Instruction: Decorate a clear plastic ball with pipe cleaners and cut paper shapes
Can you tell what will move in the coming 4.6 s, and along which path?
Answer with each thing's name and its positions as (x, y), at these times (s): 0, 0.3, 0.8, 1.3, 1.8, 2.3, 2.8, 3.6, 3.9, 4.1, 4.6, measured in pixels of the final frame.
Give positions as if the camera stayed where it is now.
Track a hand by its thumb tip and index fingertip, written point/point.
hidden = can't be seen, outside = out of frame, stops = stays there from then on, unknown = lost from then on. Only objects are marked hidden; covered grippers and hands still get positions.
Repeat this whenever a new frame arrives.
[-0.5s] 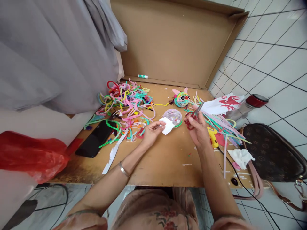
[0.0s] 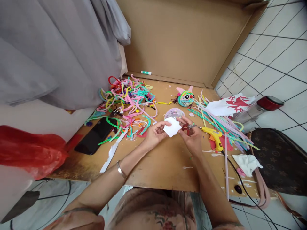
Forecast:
red-handled scissors: (189, 127) (190, 130) (188, 132) (189, 130) (190, 125) (186, 128) (185, 127) (183, 127) (182, 127) (182, 127) (186, 126)
left hand: (173, 136)/(170, 127) (172, 135)/(170, 127) (174, 134)/(171, 132) (173, 131)/(169, 132) (172, 130)/(164, 125) (174, 133)/(168, 130) (174, 134)/(170, 132) (174, 132)/(169, 135) (173, 132)/(168, 136) (174, 131)/(168, 137) (175, 133)/(171, 135)
right hand: (178, 129)/(180, 118) (177, 131)/(182, 118) (177, 130)/(180, 123) (177, 129)/(181, 122) (176, 129)/(184, 118) (176, 130)/(180, 122) (173, 132)/(177, 124) (171, 136)/(175, 125) (171, 136)/(174, 126) (171, 136)/(175, 126) (174, 131)/(178, 124)

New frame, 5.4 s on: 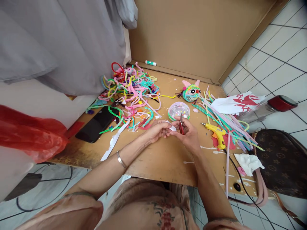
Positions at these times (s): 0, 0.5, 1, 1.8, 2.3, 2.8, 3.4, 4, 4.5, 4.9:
small white paper piece: (172, 128) (177, 122) (171, 118) (162, 111) (161, 111) (164, 115) (164, 115) (164, 114) (164, 114) (164, 117)
red-handled scissors: (182, 125) (190, 121) (190, 118) (182, 121) (172, 130) (172, 132) (174, 132) stops
left hand: (172, 126)/(171, 128) (180, 128)/(174, 125) (173, 120)/(169, 120) (164, 111)/(161, 113) (162, 109)/(159, 112) (167, 114)/(164, 116) (168, 114)/(165, 116) (169, 114)/(166, 116) (168, 116)/(165, 115) (170, 122)/(167, 121)
right hand: (169, 133)/(174, 119) (178, 126)/(182, 118) (178, 125)/(184, 116) (181, 128)/(179, 114) (164, 133)/(165, 122) (164, 131)/(165, 124) (166, 132)/(166, 126) (167, 133)/(169, 129) (167, 135)/(170, 131) (166, 135)/(171, 130)

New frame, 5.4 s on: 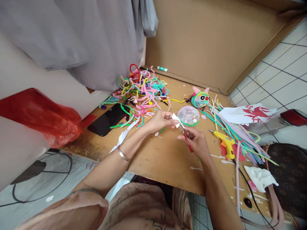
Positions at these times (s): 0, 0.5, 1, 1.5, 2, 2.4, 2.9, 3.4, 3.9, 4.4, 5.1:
small white paper piece: (176, 119) (176, 124) (176, 124) (176, 125) (175, 129) (178, 122) (184, 128) (189, 125) (172, 110) (182, 121) (168, 108)
red-handled scissors: (186, 136) (185, 136) (186, 136) (187, 137) (188, 139) (192, 131) (194, 132) (200, 130) (195, 146) (180, 138) (194, 138)
left hand: (182, 125)/(177, 124) (181, 131)/(177, 129) (179, 129)/(174, 129) (180, 128)/(175, 129) (178, 130)/(174, 133) (181, 122)/(178, 125) (183, 130)/(182, 131) (179, 122)/(180, 117) (176, 110)/(171, 114) (187, 125)/(183, 128) (171, 107)/(168, 114)
right hand: (177, 137)/(181, 135) (176, 137)/(179, 133) (176, 139)/(182, 137) (177, 139)/(183, 136) (176, 142)/(182, 138) (186, 136)/(184, 129) (186, 132)/(188, 127) (190, 131)/(194, 125) (188, 150)/(182, 139) (177, 141)/(179, 137) (185, 136)/(189, 126)

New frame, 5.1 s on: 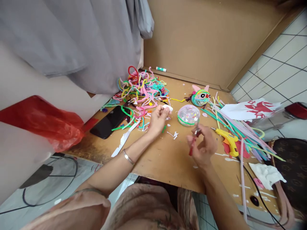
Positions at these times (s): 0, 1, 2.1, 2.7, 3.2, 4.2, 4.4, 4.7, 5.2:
small white paper piece: (168, 108) (177, 118) (178, 117) (178, 117) (180, 119) (179, 125) (177, 126) (175, 128) (173, 129)
red-handled scissors: (195, 137) (182, 136) (185, 136) (187, 136) (189, 137) (188, 138) (187, 138) (187, 140) (186, 141)
left hand: (170, 107)/(167, 113) (179, 116)/(174, 123) (181, 116)/(177, 122) (182, 117)/(177, 122) (183, 120)/(178, 124) (184, 129)/(179, 130) (181, 129)/(178, 130) (178, 131)/(173, 132) (175, 132)/(171, 134)
right hand: (186, 136)/(189, 125) (176, 130)/(176, 128) (177, 132)/(177, 130) (178, 134)/(179, 131) (179, 134)/(180, 131) (178, 138)/(179, 134) (178, 139)/(178, 137) (178, 140)/(176, 139) (177, 142)/(177, 142)

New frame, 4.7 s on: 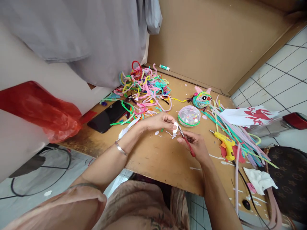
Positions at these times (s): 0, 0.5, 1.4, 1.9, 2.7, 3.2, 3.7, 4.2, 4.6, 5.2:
small white paper piece: (176, 127) (173, 129) (176, 115) (181, 119) (182, 125) stops
red-handled scissors: (187, 141) (186, 142) (166, 146) (173, 148) stops
left hand: (179, 131)/(174, 131) (175, 132)/(171, 133) (180, 117)/(176, 119) (182, 122)/(179, 124) (184, 127)/(181, 128) (185, 130)/(182, 131) (186, 130)/(181, 131) (186, 127)/(180, 131) (187, 126)/(180, 129) (184, 122)/(180, 123)
right hand: (177, 140)/(175, 138) (176, 141)/(176, 142) (175, 151)/(167, 148) (185, 123)/(180, 127) (187, 128)/(182, 132) (188, 127)/(186, 133) (186, 128)/(184, 134) (185, 127)/(185, 130) stops

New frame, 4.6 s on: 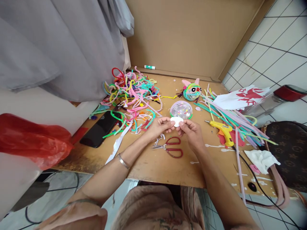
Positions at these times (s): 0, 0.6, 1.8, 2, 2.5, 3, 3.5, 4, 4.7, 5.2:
left hand: (177, 123)/(173, 127) (174, 120)/(172, 121) (178, 126)/(175, 125) (178, 124)/(175, 125) (178, 124)/(175, 125) (176, 120)/(172, 123) (175, 122)/(173, 124) (179, 126)/(177, 121) stops
right hand: (179, 122)/(179, 129) (177, 123)/(177, 128) (176, 127)/(179, 128) (175, 127)/(178, 128) (177, 125)/(179, 127) (181, 124)/(182, 119) (178, 125)/(176, 127) (178, 124)/(180, 125) (177, 126)/(179, 126) (177, 125)/(180, 122)

